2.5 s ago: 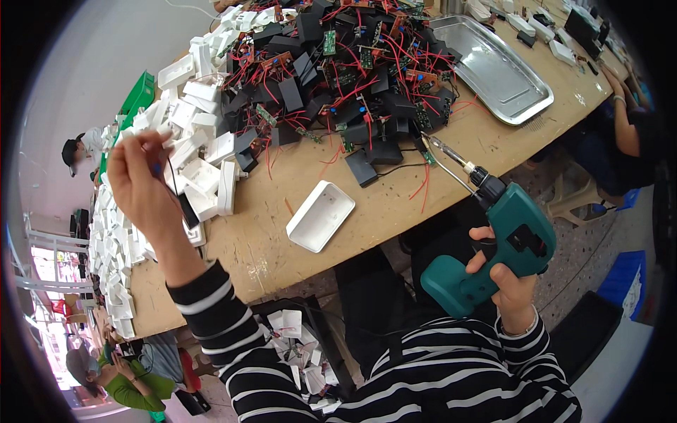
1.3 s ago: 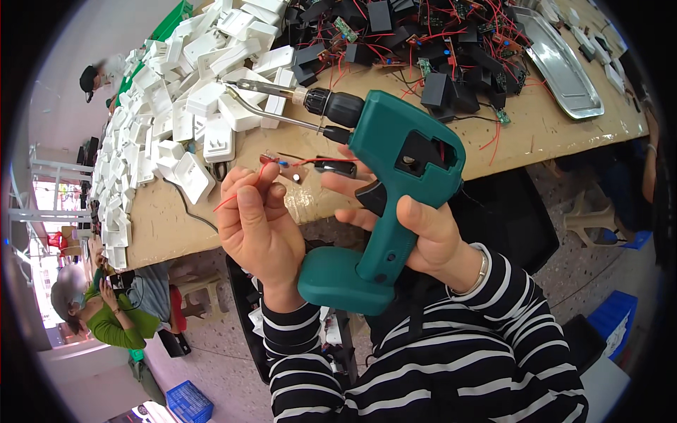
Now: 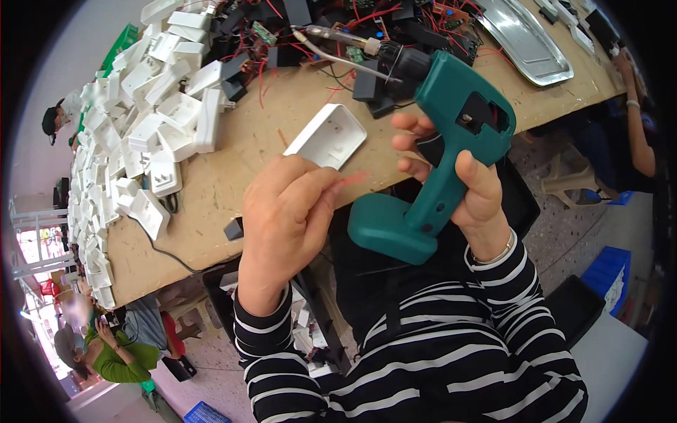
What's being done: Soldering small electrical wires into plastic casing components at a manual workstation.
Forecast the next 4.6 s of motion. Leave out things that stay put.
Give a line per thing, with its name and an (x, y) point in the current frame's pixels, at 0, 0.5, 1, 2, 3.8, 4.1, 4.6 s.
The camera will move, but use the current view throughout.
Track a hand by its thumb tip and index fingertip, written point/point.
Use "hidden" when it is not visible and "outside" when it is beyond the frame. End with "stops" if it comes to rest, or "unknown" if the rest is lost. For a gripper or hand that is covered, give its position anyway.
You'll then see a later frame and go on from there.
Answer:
teal soldering gun: (457, 122) (412, 125) (519, 171) (484, 209) (470, 176) stops
black box with circuit board and red wires: (235, 228) (246, 228) (248, 230) (250, 225) stops
left hand: (332, 189)/(335, 177) (333, 171)/(328, 161) (334, 167)/(329, 160) (326, 153)/(319, 148) stops
right hand: (465, 154)/(407, 110) (421, 148)/(380, 99) (509, 216)/(483, 149) (466, 265)/(453, 204) (453, 237)/(454, 175) (452, 237)/(454, 175) (450, 244)/(455, 191)

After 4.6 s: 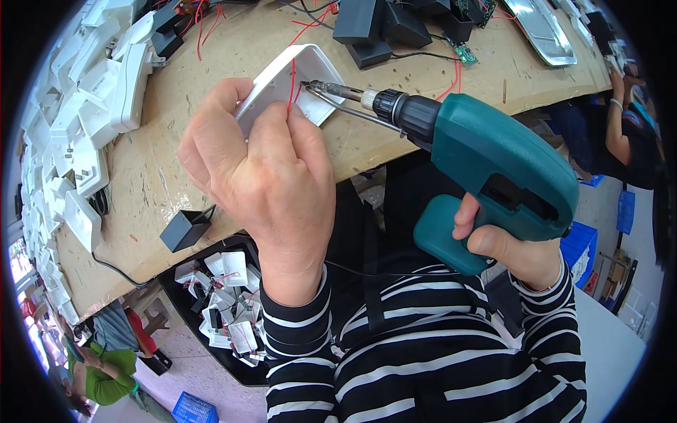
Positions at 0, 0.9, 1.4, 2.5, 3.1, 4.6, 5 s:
teal soldering gun: (492, 164) (505, 173) (538, 197) (555, 178) (539, 184) (487, 161) (485, 159)
left hand: (289, 112)/(281, 106) (288, 110)/(281, 108) (293, 110)/(283, 96) (317, 124)/(317, 106) (285, 113)/(281, 108) (288, 106)/(285, 95) (286, 101)/(282, 96)
right hand: (465, 248)/(464, 173) (471, 257)/(472, 154) (519, 275)/(498, 164) (545, 246)/(523, 141) (530, 252)/(508, 148) (465, 233)/(457, 132) (459, 234)/(455, 148)

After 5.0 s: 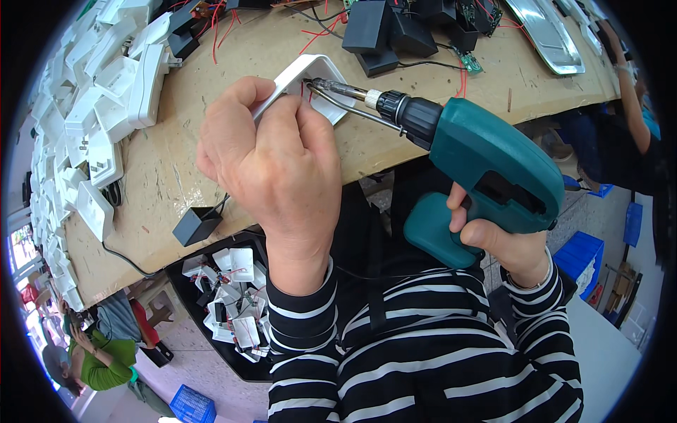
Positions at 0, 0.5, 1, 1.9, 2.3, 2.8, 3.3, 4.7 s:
teal soldering gun: (487, 166) (485, 173) (485, 179) (485, 179) (482, 179) (486, 183) (483, 182) (503, 195)
right hand: (458, 238)/(458, 154) (451, 257)/(456, 177) (447, 249)/(455, 189) (448, 247)/(455, 185) (445, 249)/(456, 186) (446, 248)/(461, 174) (448, 245)/(460, 177) (466, 254)/(472, 189)

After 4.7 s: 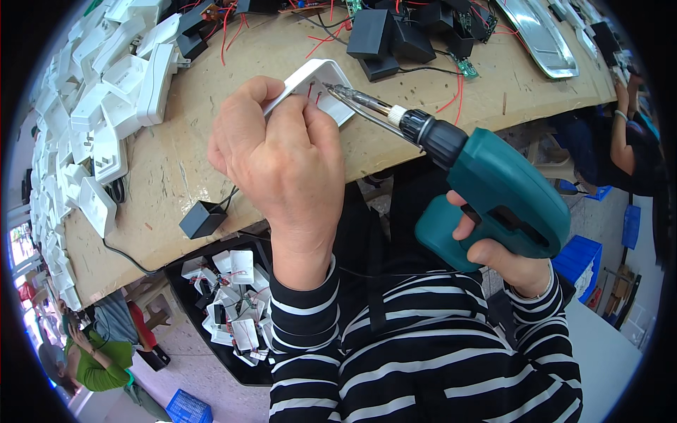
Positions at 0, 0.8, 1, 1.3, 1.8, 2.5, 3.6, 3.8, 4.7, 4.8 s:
teal soldering gun: (499, 192) (553, 192) (566, 183) (555, 165) (546, 161) (545, 176) (561, 184) (561, 178) (555, 167) (551, 162)
white plastic casing: (311, 89) (316, 90) (163, 178) (185, 325) (239, 353) hidden hidden hidden hidden hidden
white plastic casing: (96, 205) (96, 205) (96, 205) (96, 205) (96, 205) (104, 212) (265, 124) stops
black box with circuit board and red wires: hidden hidden hidden hidden hidden hidden hidden (256, 9) hidden (93, 60)
black box with green circuit board and red wires: hidden hidden hidden hidden hidden hidden hidden hidden outside (254, 62)
left hand: (304, 111)/(304, 105) (323, 135)/(261, 88) (186, 230)/(113, 197) (200, 348)/(168, 317) (232, 357)/(218, 360) (89, 208)/(83, 207) (242, 23)/outside (234, 21)/outside unknown
right hand: (464, 250)/(470, 188) (537, 238)/(528, 157) (552, 228)/(540, 152) (549, 208)/(526, 136) (541, 210)/(518, 135) (539, 220)/(523, 142) (550, 229)/(539, 152) (549, 219)/(541, 149) (546, 206)/(528, 144) (545, 204)/(525, 143)

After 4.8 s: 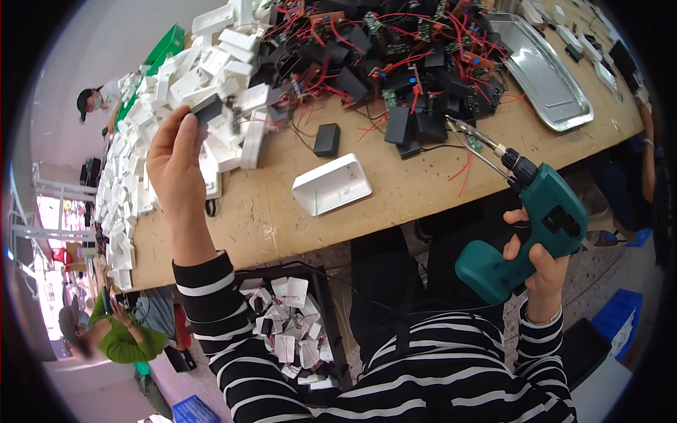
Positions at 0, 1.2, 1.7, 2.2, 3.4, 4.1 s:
teal soldering gun: (547, 211) (547, 218) (497, 214) (469, 210) (494, 247) (474, 283)
white plastic casing: (331, 184) (331, 184) (331, 184) (331, 184) (344, 177) (348, 175)
black box with circuit board and red wires: (206, 110) (220, 240) (252, 249) (259, 248) (272, 244) (274, 246)
left hand: (183, 120)/(186, 109) (275, 212)/(273, 199) (320, 236)/(322, 225) (336, 230)/(336, 222) (340, 193)/(337, 186) (340, 189)/(338, 183)
right hand: (537, 247)/(528, 198) (538, 256)/(525, 198) (476, 269)/(468, 194) (438, 260)/(441, 196) (454, 295)/(460, 231) (439, 326)/(441, 273)

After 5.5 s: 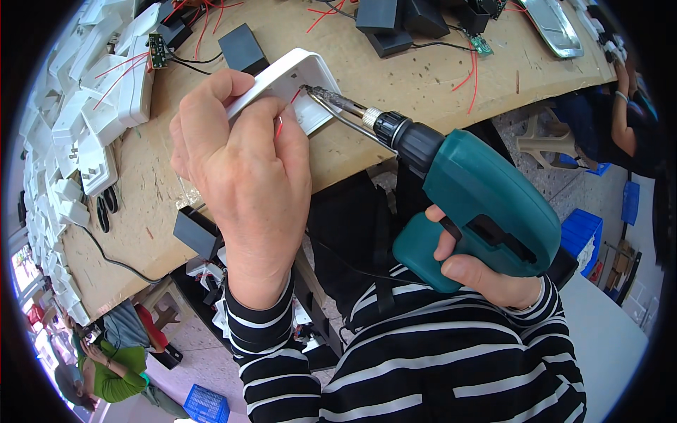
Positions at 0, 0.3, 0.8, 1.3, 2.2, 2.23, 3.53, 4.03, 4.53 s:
teal soldering gun: (481, 201) (481, 199) (481, 199) (479, 198) (481, 199) (481, 199) (533, 218) (555, 192) (461, 122)
white plastic casing: (290, 89) (290, 89) (290, 89) (289, 90) (291, 88) (292, 88) (288, 95) (274, 105) (274, 105)
left hand: (278, 109)/(268, 105) (279, 110)/(269, 105) (279, 118)/(277, 108) (281, 116)/(278, 107) (280, 109)/(268, 105) (280, 109)/(268, 104) (291, 128)/(278, 108) (297, 163)/(293, 150) (331, 190)/(335, 184)
right hand: (436, 269)/(443, 201) (434, 266)/(445, 200) (437, 267)/(445, 209) (435, 266)/(445, 209) (434, 271)/(444, 212) (434, 270)/(444, 212) (484, 298)/(484, 188) (494, 272)/(496, 144) (397, 203)/(399, 117)

